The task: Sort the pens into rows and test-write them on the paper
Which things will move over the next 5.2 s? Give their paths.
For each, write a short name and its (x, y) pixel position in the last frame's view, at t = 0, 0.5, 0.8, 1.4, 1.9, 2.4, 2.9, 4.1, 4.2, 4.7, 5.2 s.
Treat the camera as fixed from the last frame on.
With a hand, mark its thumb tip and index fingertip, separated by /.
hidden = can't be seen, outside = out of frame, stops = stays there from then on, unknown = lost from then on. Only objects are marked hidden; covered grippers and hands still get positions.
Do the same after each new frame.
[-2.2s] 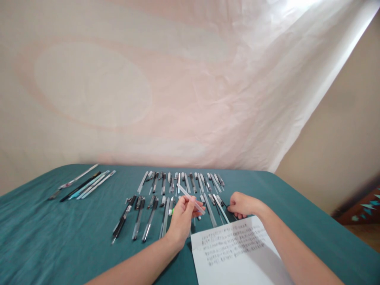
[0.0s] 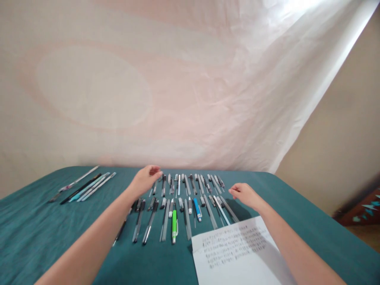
white pen with pale blue end: (99, 186) (99, 186) (143, 191) (202, 197) (204, 208) (201, 207) (199, 208) (190, 230) (190, 230) (193, 226) (191, 199)
translucent pen cap: (113, 174) (113, 174) (146, 180) (212, 192) (212, 202) (210, 196) (208, 197) (225, 197) (225, 197) hidden hidden
small pen nose cone: hidden hidden hidden hidden hidden hidden hidden hidden hidden (198, 200) (178, 184)
right hand: (230, 191)/(232, 196) (232, 186)/(231, 189) (231, 186)/(231, 189) (223, 180)/(217, 189) (210, 198)/(217, 208) (205, 199)/(208, 202) (204, 199)/(207, 205) (225, 195)/(226, 195) (224, 196)/(226, 196) (216, 192)/(217, 200) (202, 212)/(203, 222)

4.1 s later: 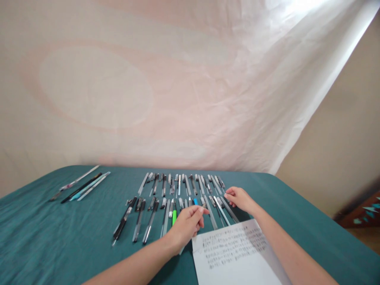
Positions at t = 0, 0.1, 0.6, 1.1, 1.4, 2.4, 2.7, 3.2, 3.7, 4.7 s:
white pen with pale blue end: (191, 230) (191, 230) (193, 226) (191, 199) (192, 197) (209, 226) (209, 226) (210, 231) (209, 229) (208, 227)
small pen nose cone: hidden hidden (199, 201) (179, 184) (176, 183) (207, 200) (206, 199) (210, 206) (208, 203) (209, 197)
left hand: (205, 208)/(209, 213) (205, 208)/(209, 213) (200, 201)/(204, 207) (188, 192)/(191, 191) (190, 193)/(191, 191) (213, 220)/(210, 221) (213, 220)/(212, 222) (215, 224)/(214, 225) (213, 221)/(213, 222) (212, 220)/(215, 222)
right hand: (225, 196)/(227, 196) (224, 196)/(227, 197) (217, 193)/(218, 200) (203, 212)/(204, 222) (204, 208)/(204, 218) (206, 198)/(207, 203) (207, 196)/(202, 202) (206, 202)/(208, 208) (207, 200)/(211, 206) (210, 194)/(204, 202)

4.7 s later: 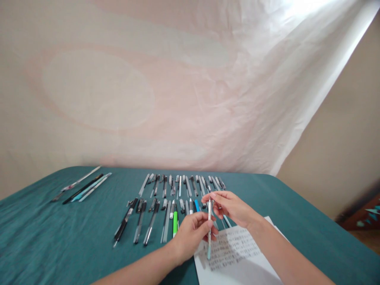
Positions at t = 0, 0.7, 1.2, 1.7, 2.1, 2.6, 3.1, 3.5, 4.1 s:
white pen with pale blue end: (210, 228) (209, 227) (209, 228) (209, 228) (209, 228) (211, 229) (208, 226) (208, 225) (210, 218)
black ink refill: hidden hidden hidden hidden hidden (234, 183) (239, 206) (236, 209) hidden
small pen nose cone: (210, 198) (211, 191) (232, 201) (231, 203) hidden hidden hidden hidden hidden
left hand: (214, 221)/(216, 223) (212, 220)/(217, 222) (213, 220)/(217, 221) (213, 220)/(217, 221) (213, 220)/(218, 224) (218, 227)/(221, 227) (214, 219)/(215, 223) (213, 217)/(214, 222) (208, 213)/(208, 221)
right hand: (211, 195)/(205, 203) (215, 191)/(209, 193) (232, 203)/(232, 200) (229, 203)/(233, 204) (214, 201)/(211, 208) (247, 170)/(241, 171) (232, 191)/(233, 195) (229, 196)/(231, 200) (213, 197)/(213, 203)

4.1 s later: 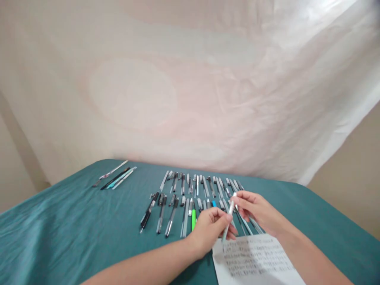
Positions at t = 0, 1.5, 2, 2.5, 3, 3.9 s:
white pen with pale blue end: (229, 219) (259, 218) stops
white pen with pale blue end: (125, 178) (125, 178) (125, 178) (124, 177) (140, 172) (133, 206)
translucent pen cap: (134, 169) (134, 169) (133, 170) (132, 171) (147, 165) (152, 183)
left hand: (231, 214)/(230, 221) (212, 191)/(217, 200) (144, 172)/(142, 168) (135, 174)/(131, 172) (146, 170)/(147, 171) (154, 186)/(159, 194)
right hand: (236, 198)/(236, 204) (256, 195)/(254, 202) (256, 198)/(254, 204) (255, 200)/(254, 204) (257, 194)/(255, 199) (157, 180)/(158, 185)

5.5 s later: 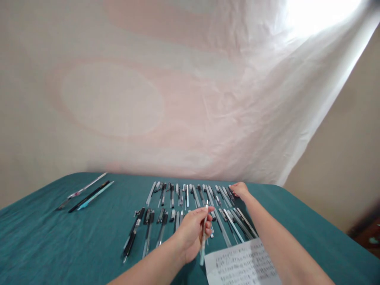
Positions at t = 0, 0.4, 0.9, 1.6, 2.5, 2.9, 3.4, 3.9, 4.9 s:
white pen with pale blue end: (204, 234) (212, 241) (207, 214) (219, 234) (225, 250) (226, 253) (224, 251) (225, 252) (226, 256)
small pen nose cone: (207, 203) (212, 210) (196, 197) (214, 206) (221, 216) (222, 219) (221, 216) (222, 218) (235, 194)
left hand: (209, 210)/(213, 209) (213, 215)/(219, 217) (202, 201)/(206, 202) (219, 216)/(225, 218) (224, 226)/(232, 234) (225, 228)/(233, 240) (224, 228)/(232, 233) (226, 229)/(233, 233) (227, 235)/(235, 241)
right hand: (230, 184)/(231, 183) (231, 185)/(232, 185) (216, 211)/(215, 224) (224, 207)/(222, 214) (222, 214)/(220, 219) (221, 215)/(222, 223) (222, 215)/(222, 221) (222, 215)/(224, 222) (234, 192)/(236, 194)

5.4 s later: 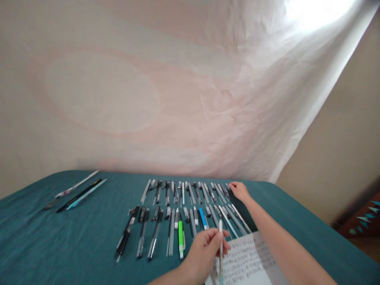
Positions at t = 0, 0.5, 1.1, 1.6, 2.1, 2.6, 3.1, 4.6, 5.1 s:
white pen with pale blue end: (221, 253) (222, 253) (221, 250) (218, 248) (222, 251) (223, 252) (208, 220) (234, 195) (234, 195)
black ink refill: hidden hidden hidden hidden (234, 186) (234, 193) hidden (230, 195) (230, 195)
turquoise pen: (87, 194) (87, 194) (87, 194) (87, 194) (87, 194) (87, 194) (87, 194) (76, 202) hidden
left hand: (224, 232)/(231, 237) (224, 233)/(231, 239) (221, 229)/(228, 234) (219, 228)/(228, 232) (224, 233)/(231, 238) (225, 233)/(232, 239) (204, 206)/(210, 205) (112, 186)/(112, 181) unknown
right hand: (231, 185)/(229, 186) (228, 186)/(229, 184) (226, 184)/(226, 188) (217, 216)/(216, 224) (232, 172)/(230, 176) (229, 184)/(229, 183) (215, 203)/(216, 211) (239, 194)/(239, 198) (244, 189)/(242, 193)

